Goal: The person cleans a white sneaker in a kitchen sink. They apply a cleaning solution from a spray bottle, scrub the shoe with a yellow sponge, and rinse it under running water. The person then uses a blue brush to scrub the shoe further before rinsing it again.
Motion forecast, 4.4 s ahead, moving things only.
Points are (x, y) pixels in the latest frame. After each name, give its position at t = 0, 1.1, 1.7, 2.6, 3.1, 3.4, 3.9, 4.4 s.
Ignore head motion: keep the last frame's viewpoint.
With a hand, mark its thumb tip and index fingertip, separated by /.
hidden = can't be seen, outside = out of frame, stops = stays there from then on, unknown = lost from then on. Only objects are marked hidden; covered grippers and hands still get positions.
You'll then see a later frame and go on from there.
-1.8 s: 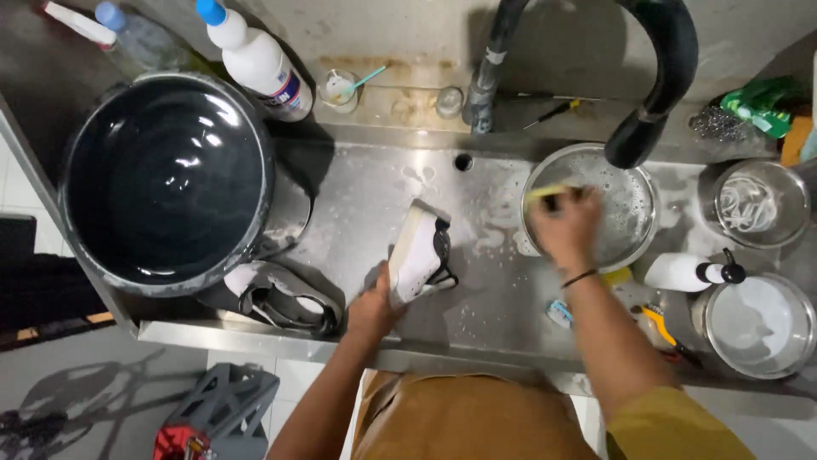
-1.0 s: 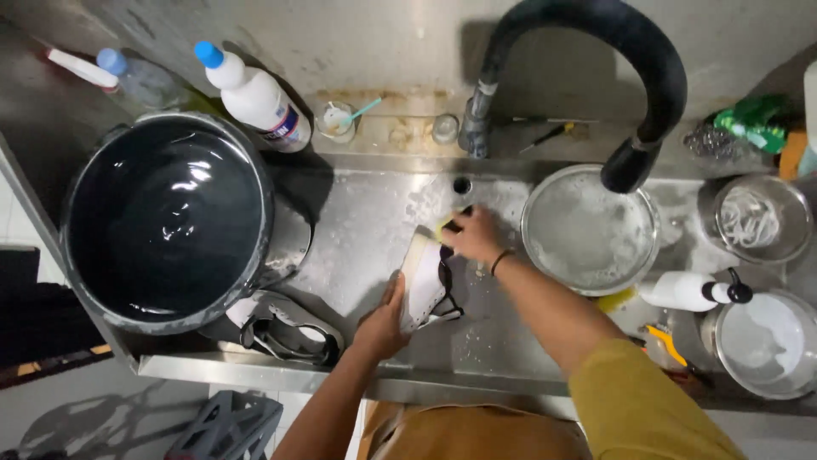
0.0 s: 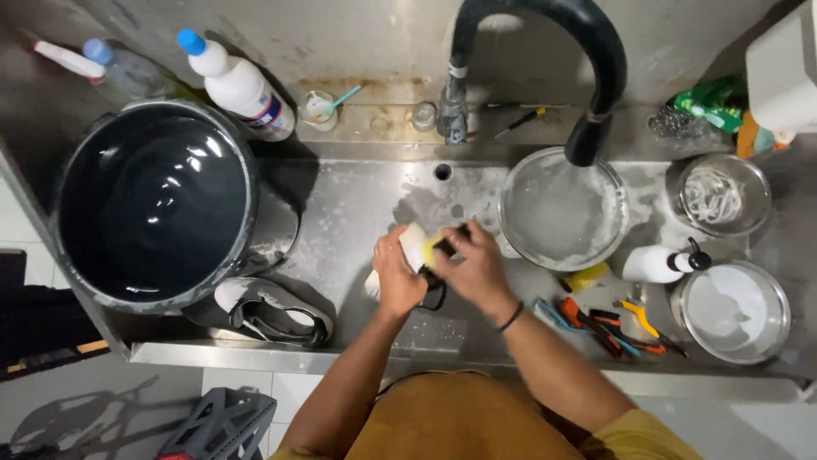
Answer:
white sneaker with black trim: (415, 256) (418, 260) (403, 281) (393, 282) (383, 276) (389, 289) (395, 286) (386, 289)
yellow and black scrubbing sponge: (444, 243) (440, 257) (444, 247) (439, 243) (385, 292) (504, 217) (440, 248) (403, 278)
left hand: (426, 268)/(407, 229) (422, 277)/(411, 222) (397, 310)/(377, 249) (384, 323)/(349, 274) (375, 321)/(344, 284) (369, 325)/(340, 286) (376, 326)/(369, 277) (374, 336)/(361, 283)
right hand: (439, 255)/(446, 231) (431, 260)/(442, 241) (431, 256)/(444, 233) (426, 247)/(432, 240) (386, 287)/(393, 271) (487, 224)/(505, 216) (426, 256)/(435, 246) (395, 287)/(402, 267)

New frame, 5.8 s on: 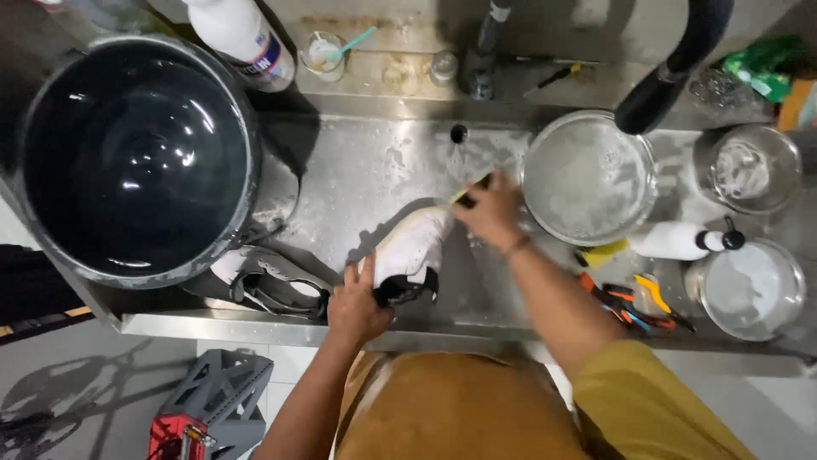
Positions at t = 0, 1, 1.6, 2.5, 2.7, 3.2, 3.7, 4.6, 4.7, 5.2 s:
white sneaker with black trim: (408, 253) (411, 243) (415, 250) (402, 265) (406, 248) (396, 252) (411, 246) (431, 249) (418, 251) (384, 258)
yellow and black scrubbing sponge: (471, 192) (480, 180) (467, 208) (412, 246) (473, 204) (532, 174) (469, 214) (444, 218) (461, 221) (562, 168)
left hand: (389, 309)/(369, 248) (383, 302)/(369, 245) (392, 302)/(377, 243) (380, 272)/(376, 232) (374, 285)/(360, 240) (352, 294)/(356, 248) (420, 279)/(398, 228) (417, 256)/(413, 232) (396, 262)/(393, 236) (348, 282)/(336, 258)
right hand: (452, 201)/(462, 191) (469, 196)/(484, 183) (453, 212)/(460, 214) (420, 231)/(427, 229) (454, 212)/(464, 203) (518, 183)/(538, 178) (450, 220)/(464, 211) (442, 229)/(449, 205) (443, 221)/(455, 204) (537, 177)/(560, 167)

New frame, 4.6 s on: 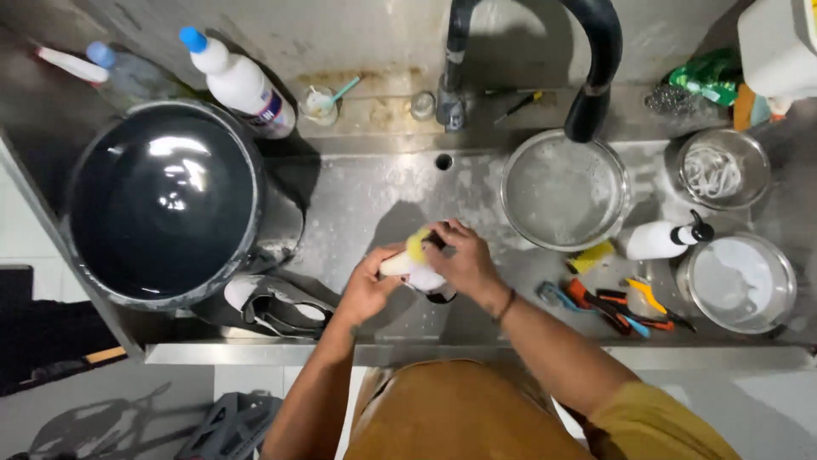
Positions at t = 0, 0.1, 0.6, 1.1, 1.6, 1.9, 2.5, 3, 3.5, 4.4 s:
white sneaker with black trim: (419, 270) (406, 272) (379, 284) (397, 280) (400, 272) (403, 273) (396, 275) (404, 245) stops
yellow and black scrubbing sponge: (428, 240) (446, 244) (531, 188) (462, 242) (554, 205) (417, 271) (506, 224) (435, 230) (427, 228) (539, 208)
left hand: (407, 277)/(401, 255) (387, 283)/(383, 260) (346, 308)/(335, 287) (365, 285)/(353, 279) (366, 287)/(356, 279) (380, 273)/(374, 267) (362, 272)/(357, 268) (378, 238)/(379, 257) (369, 240)/(373, 260) (348, 232)/(352, 249)
right hand: (426, 250)/(431, 229) (428, 244)/(440, 229) (510, 198)/(529, 187) (436, 253)/(447, 248) (529, 208)/(544, 205) (416, 275)/(420, 262) (498, 228)/(508, 218) (430, 236)/(442, 228) (420, 239)/(428, 223) (527, 201)/(542, 201)

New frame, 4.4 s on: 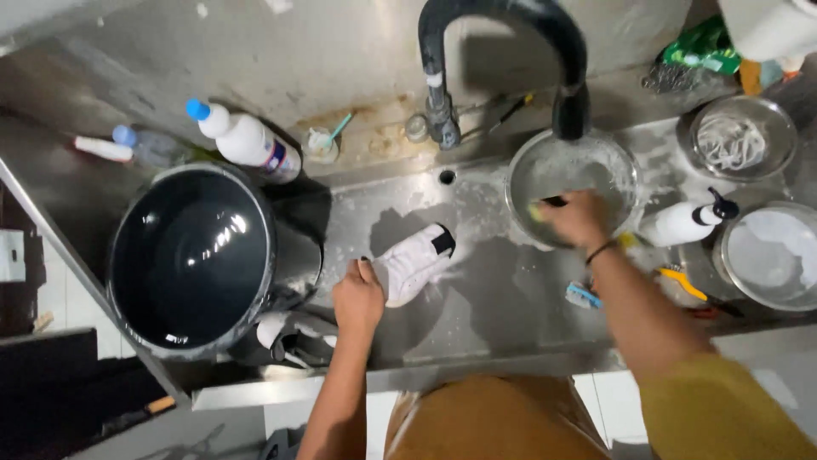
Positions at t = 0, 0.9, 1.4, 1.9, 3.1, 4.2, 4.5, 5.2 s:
white sneaker with black trim: (411, 263) (404, 286) (437, 238) (442, 266) (442, 238) (428, 275) (416, 274) (420, 267)
yellow and black scrubbing sponge: (548, 206) (523, 303) (531, 301) stops
left hand: (360, 259)/(366, 274) (378, 296)/(366, 290) (432, 287)/(414, 249) (447, 230)/(421, 217) (407, 265)/(420, 224) (432, 289)/(400, 254) (415, 291)/(384, 261) (417, 278)/(381, 253)
right hand: (533, 201)/(549, 198) (514, 311)/(517, 294) (491, 205)/(486, 210) (496, 183)/(489, 186) (567, 163)/(564, 163) (463, 264)/(444, 248) (492, 242)/(485, 235) (546, 222)/(545, 198)

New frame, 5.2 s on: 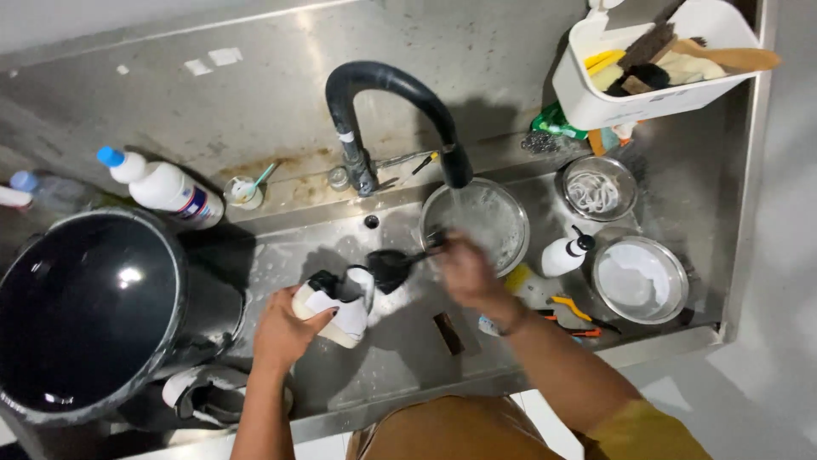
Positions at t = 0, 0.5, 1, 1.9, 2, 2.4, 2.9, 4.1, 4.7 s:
white sneaker with black trim: (337, 304) (346, 293) (297, 284) (346, 317) (351, 307) (359, 305) (371, 287) (358, 301) (344, 311)
white bottle with black pump: (564, 254) (564, 254) (564, 254) (560, 259) (562, 256) (460, 326) (397, 342) (453, 309) (572, 259)
black insole with blue logo: (403, 261) (495, 94) (490, 146) stops
left hand: (333, 314)/(299, 292) (374, 297)/(360, 258) (370, 282)/(378, 256) (344, 369)/(304, 348) (346, 369)/(317, 347) (351, 297)/(334, 283) (350, 292)/(348, 295) (329, 309)/(330, 311) (304, 315)/(312, 338)
right hand: (440, 253)/(436, 233) (517, 107)/(512, 90) (438, 146)/(437, 146) (569, 257)/(586, 230) (581, 251)/(595, 225) (468, 291)/(477, 263) (379, 318)/(372, 289) (458, 298)/(469, 270) (576, 253)/(602, 232)

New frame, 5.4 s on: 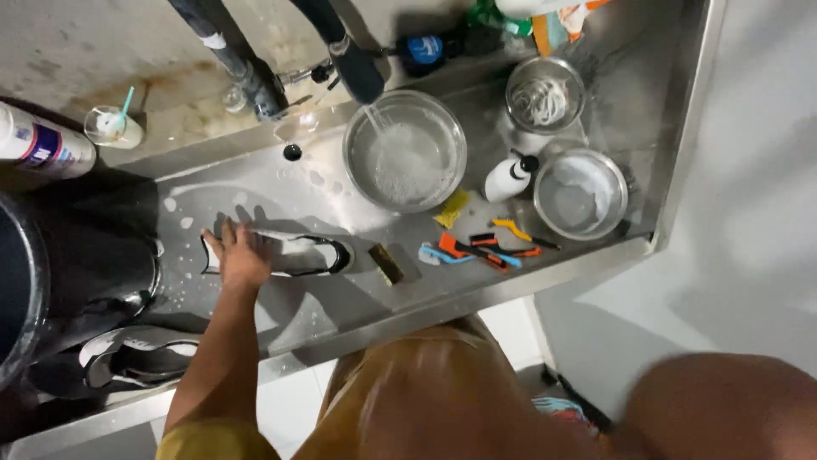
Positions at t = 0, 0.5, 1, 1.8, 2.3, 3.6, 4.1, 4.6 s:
white sneaker with black trim: (281, 254) (283, 246) (286, 249) (283, 247) (296, 243) (301, 251) (293, 253) (306, 253)
blue scrub brush: (444, 256) (444, 256) (448, 249) (318, 223) (259, 262) (270, 248) (311, 255) (299, 265)
left hand: (266, 244)/(251, 231) (274, 255)/(265, 230) (275, 263)/(261, 233) (265, 278)/(245, 236) (274, 258)/(258, 235) (263, 257)/(258, 235) stops
right hand: (409, 319)/(435, 325) (486, 242)/(483, 231) (477, 250)/(478, 244) (381, 218)/(363, 210) (299, 259)/(304, 255) (323, 242)/(329, 246) (349, 243)/(343, 248) (346, 251)/(333, 253)

